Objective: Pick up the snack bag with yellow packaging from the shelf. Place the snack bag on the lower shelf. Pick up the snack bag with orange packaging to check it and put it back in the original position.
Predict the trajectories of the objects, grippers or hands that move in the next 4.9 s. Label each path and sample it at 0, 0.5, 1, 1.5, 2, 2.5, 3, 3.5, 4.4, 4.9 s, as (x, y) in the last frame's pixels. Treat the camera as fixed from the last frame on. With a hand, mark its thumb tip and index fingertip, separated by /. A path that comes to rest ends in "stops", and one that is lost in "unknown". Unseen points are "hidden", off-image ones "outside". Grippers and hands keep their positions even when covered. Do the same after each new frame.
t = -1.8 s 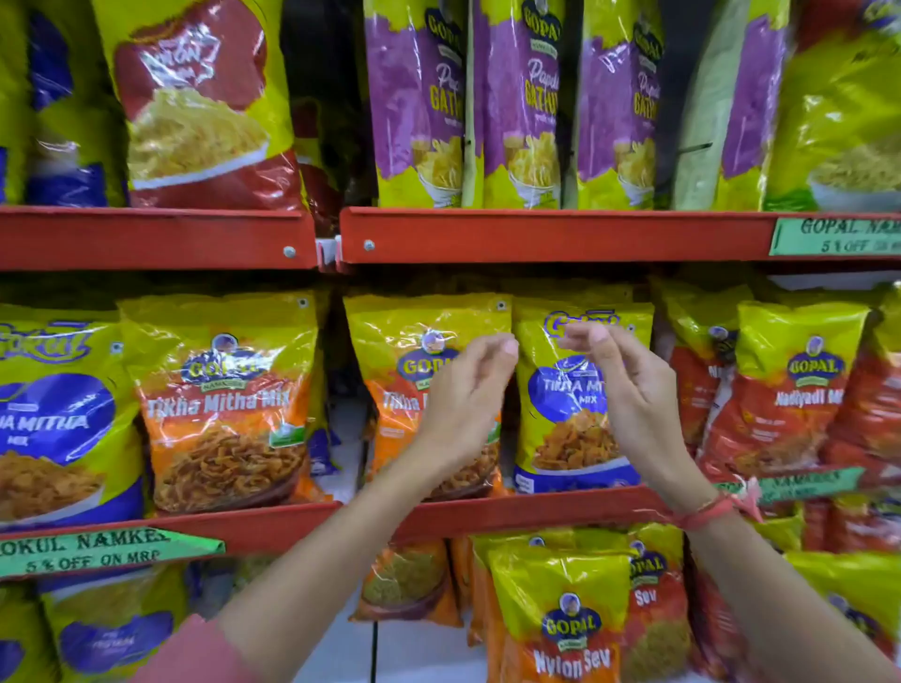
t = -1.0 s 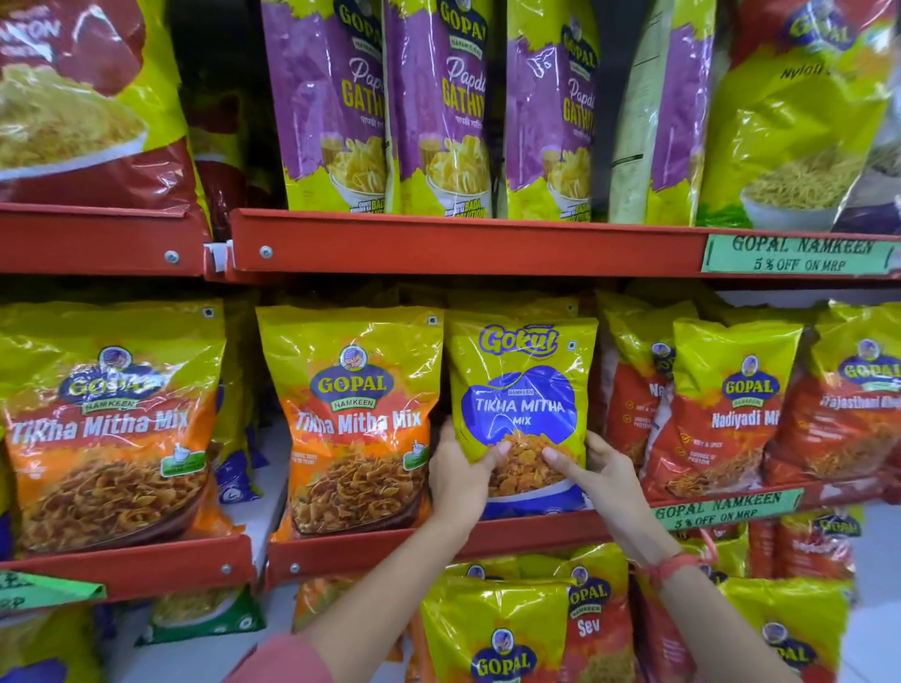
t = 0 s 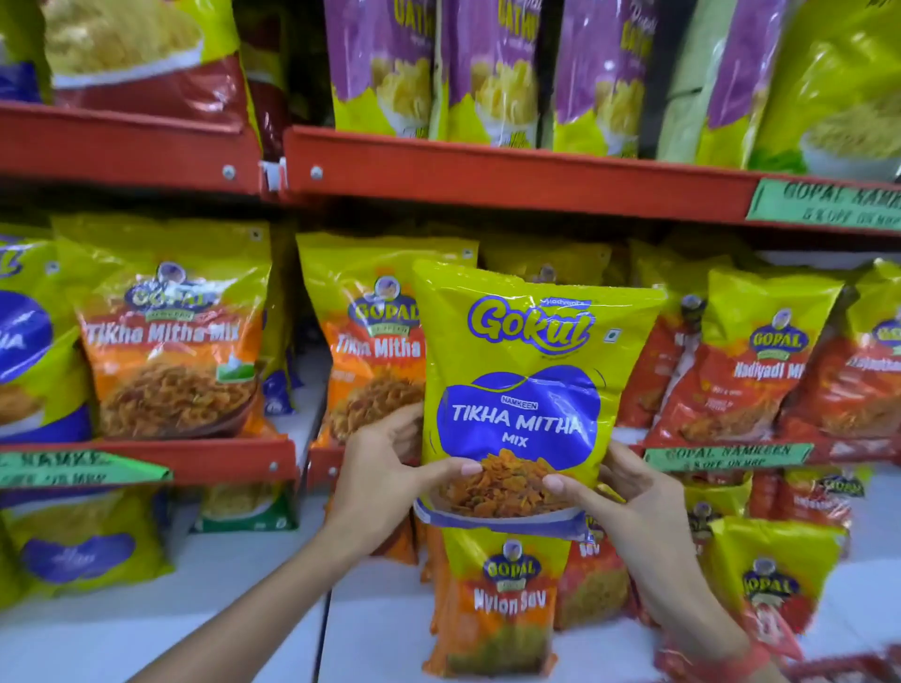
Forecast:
yellow and blue Gokul Tikha Mitha Mix bag: (524, 397) (334, 607) (277, 646) (270, 588) stops
yellow and orange Gopal Tikha Mitha Mix bag: (172, 331) (172, 331) (172, 331) (172, 331) (172, 331) (164, 327) (205, 336) (465, 349) (566, 349) (552, 349)
left hand: (479, 476)/(459, 412) outside/(277, 643) (231, 609)/(223, 645) (161, 548)/(186, 573) (94, 388)/(93, 362) (115, 414)/(103, 361) (107, 433)/(119, 377) (400, 436)/(391, 391) (532, 389)/(515, 375) (446, 411)/(454, 397)
right hand: (550, 498)/(559, 443) outside/(379, 644) (303, 634)/(320, 646) (247, 537)/(244, 539) (209, 382)/(247, 338) (181, 397)/(214, 357) (230, 426)/(255, 382) (494, 428)/(509, 379) (596, 388)/(601, 363) (481, 400)/(496, 358)

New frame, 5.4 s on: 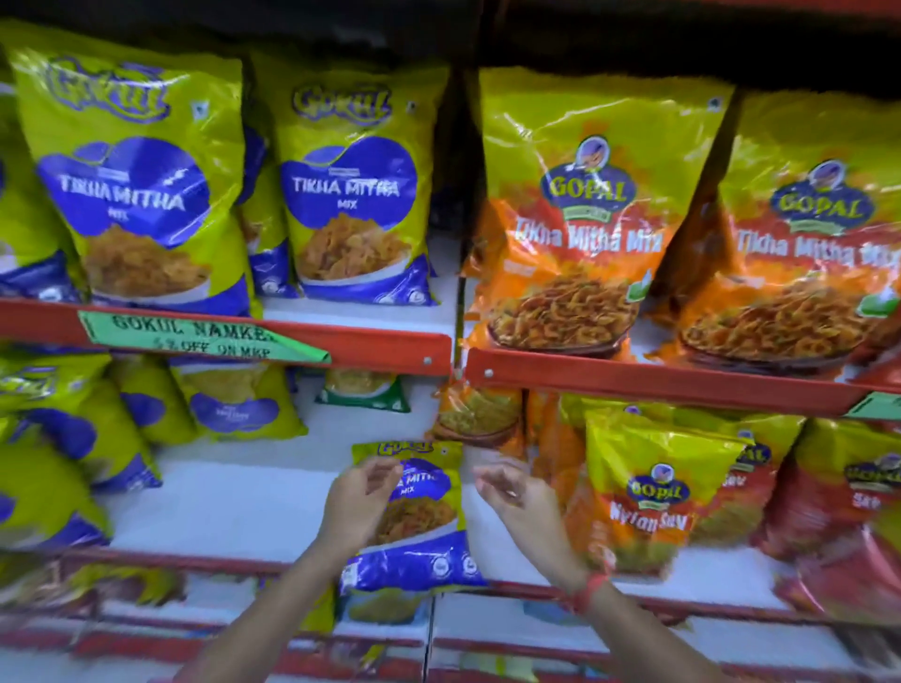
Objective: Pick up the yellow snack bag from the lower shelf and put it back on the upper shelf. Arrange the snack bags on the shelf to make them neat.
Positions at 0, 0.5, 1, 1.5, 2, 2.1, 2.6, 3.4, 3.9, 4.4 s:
yellow and blue Gokul Tikha Mitha Mix bag: (411, 515) (404, 516) (393, 524) (352, 497) (296, 321) (290, 251) (336, 200) (297, 198) (318, 186) (341, 196)
left hand: (398, 474)/(398, 472) (376, 488)/(374, 523) (350, 512)/(364, 523) (314, 519)/(317, 506) (225, 388)/(241, 354) (229, 323)/(242, 285) (296, 244)/(299, 209) (188, 64)/(184, 60) (304, 214)/(243, 124) (331, 222)/(308, 154)
right hand: (481, 491)/(473, 482) (435, 493)/(453, 522) (433, 517)/(429, 515) (396, 553)/(402, 509) (358, 418)/(371, 358) (360, 360)/(376, 298) (376, 274)/(390, 232) (437, 99)/(446, 68) (338, 228)/(378, 153) (353, 231)/(392, 170)

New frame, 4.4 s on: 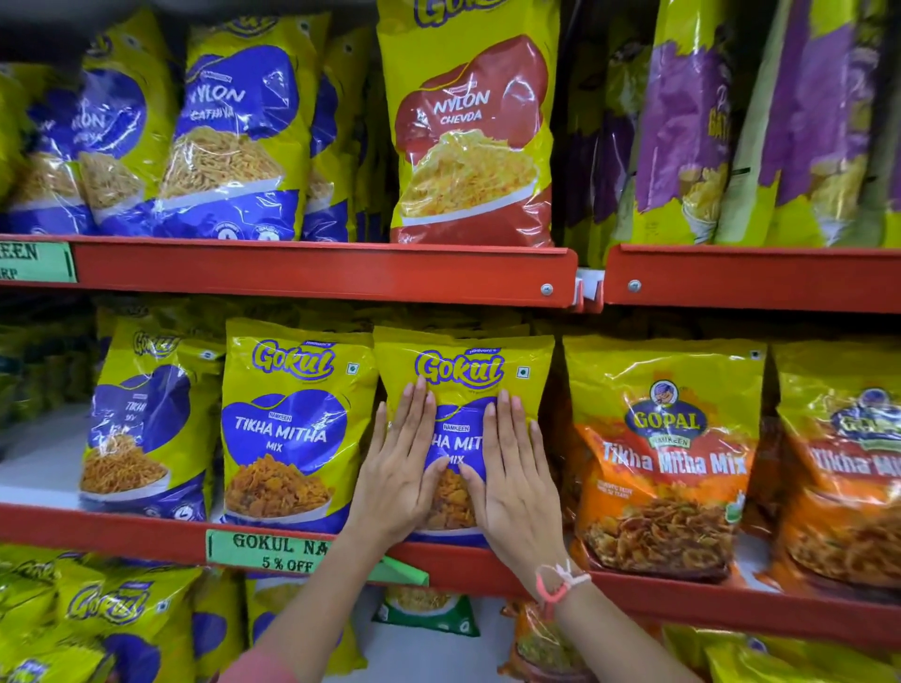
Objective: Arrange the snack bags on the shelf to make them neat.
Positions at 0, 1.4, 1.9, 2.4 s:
yellow and blue Gokul Tikha Mitha Mix bag: (462, 432) (590, 446) stops
yellow and orange Gopal Tikha Mitha Mix bag: (842, 460) outside outside outside
left hand: (446, 449)/(427, 394) (872, 426)/(829, 396) (875, 367)/(841, 364) outside
right hand: (462, 455)/(494, 404) outside outside outside

